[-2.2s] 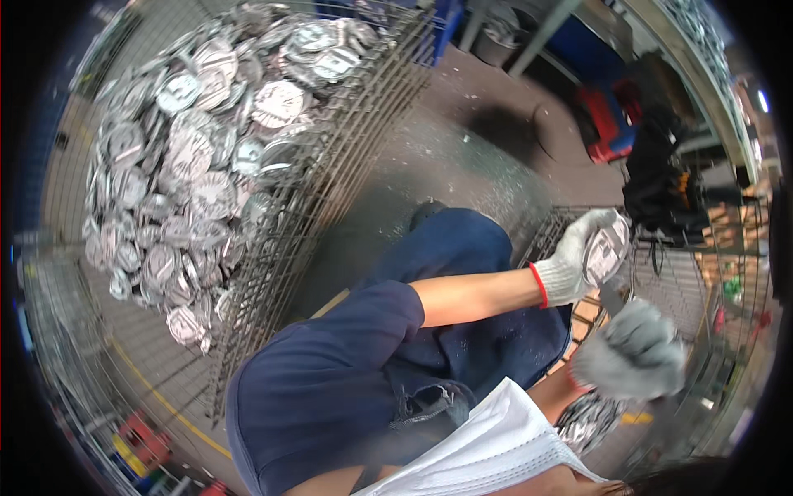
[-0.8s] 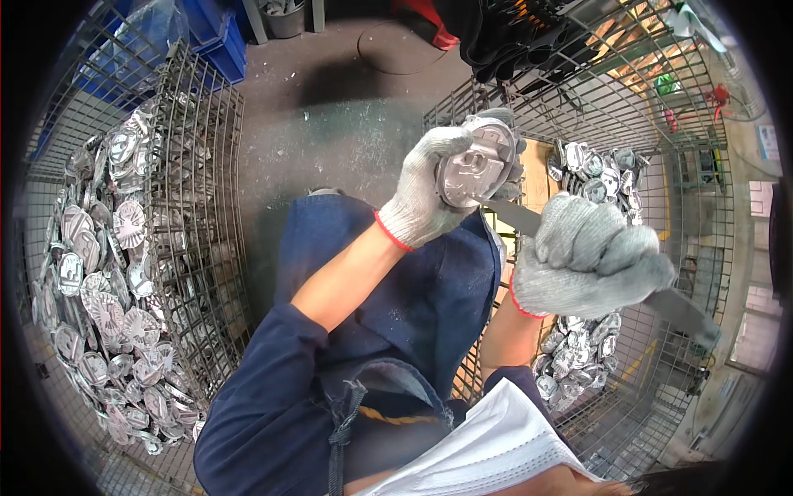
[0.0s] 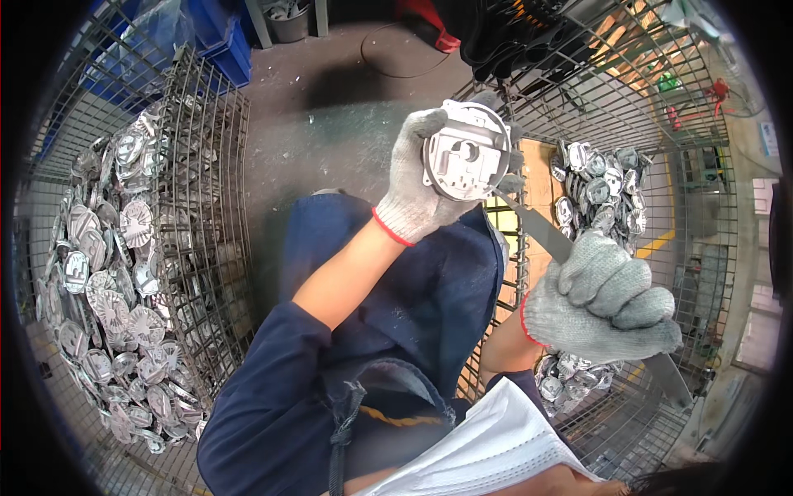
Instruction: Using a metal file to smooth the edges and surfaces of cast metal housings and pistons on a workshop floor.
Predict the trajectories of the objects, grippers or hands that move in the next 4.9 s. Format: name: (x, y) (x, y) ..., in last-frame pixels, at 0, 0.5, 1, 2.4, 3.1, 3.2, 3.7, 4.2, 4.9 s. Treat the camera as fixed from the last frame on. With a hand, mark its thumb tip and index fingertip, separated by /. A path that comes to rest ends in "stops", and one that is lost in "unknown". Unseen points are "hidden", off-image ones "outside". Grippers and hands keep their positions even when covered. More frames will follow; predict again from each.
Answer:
flat metal file: (554, 243) (533, 237) (529, 213) (519, 228) (550, 242) (540, 240) (520, 236) (533, 227) (508, 229)
left hand: (430, 107)/(485, 100) (433, 107)/(487, 98) (446, 119)/(495, 109) (433, 115)/(487, 105) (407, 103)/(474, 86) (409, 106)/(477, 89) (400, 103)/(474, 92) (439, 120)/(492, 101) (418, 111)/(471, 93)
right hand: (673, 333)/(614, 321) (653, 330)/(589, 311) (647, 245)/(609, 251) (648, 313)/(578, 297) (675, 342)/(610, 328) (669, 333)/(603, 322) (638, 346)/(572, 323) (678, 291)/(602, 296) (651, 308)/(576, 303)

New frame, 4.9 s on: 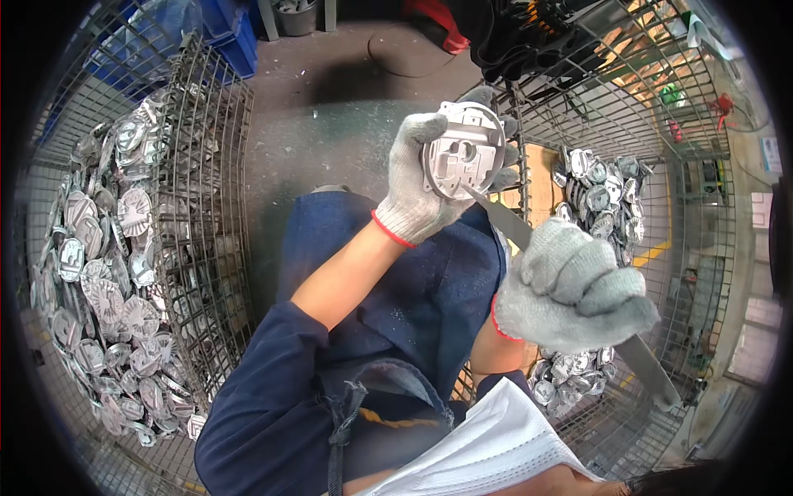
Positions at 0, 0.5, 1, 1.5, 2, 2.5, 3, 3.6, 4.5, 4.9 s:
round cast metal housing: (465, 151) (453, 141) (458, 146) (446, 141) (449, 141) (427, 132) hidden hidden hidden hidden
flat metal file: (519, 233) (565, 259) (523, 229) (499, 228) (577, 278) hidden hidden hidden hidden (590, 293)
left hand: (432, 110)/(484, 95) (420, 103)/(465, 88) (414, 104)/(471, 86) (409, 108)/(455, 90) (404, 101)/(460, 86) (373, 100)/(439, 90) (130, 140)/(156, 117) (130, 100)/(145, 76) (139, 84)/(166, 46) (485, 141)/(522, 158)
right hand: (655, 316)/(583, 308) (680, 365)/(616, 350) (654, 315)/(586, 304) (612, 331)/(544, 308) (658, 391)/(611, 379) (559, 306)/(554, 303) (527, 375)/(517, 370) (547, 352)/(535, 347) (551, 347)/(551, 355) (581, 282)/(578, 284)

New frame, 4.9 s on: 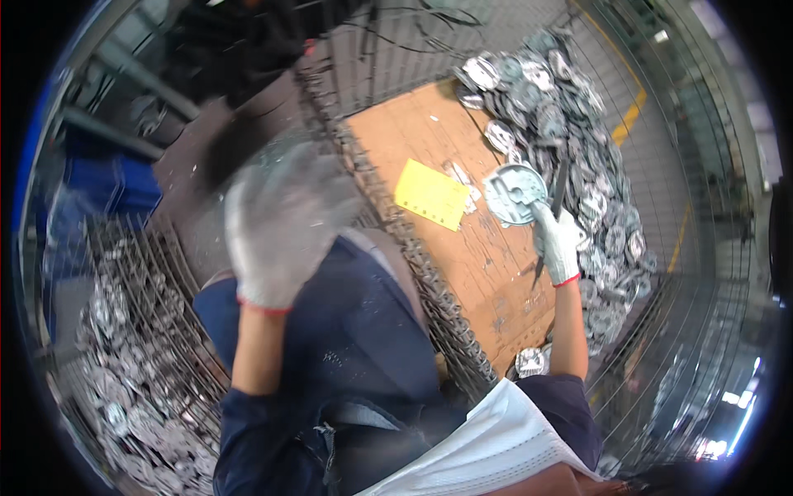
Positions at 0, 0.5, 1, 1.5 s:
flat metal file: (554, 213) (491, 223) (232, 265) (222, 267)
round cast metal housing: (514, 193) (231, 235) (216, 244) (231, 242)
left hand: (248, 176)/(308, 150) (187, 216)/(216, 180) (172, 235)/(206, 169) (182, 237)/(234, 162)
right hand: (536, 207)/(535, 210) (316, 119)/(317, 139) outside/(274, 434) outside/(278, 392)

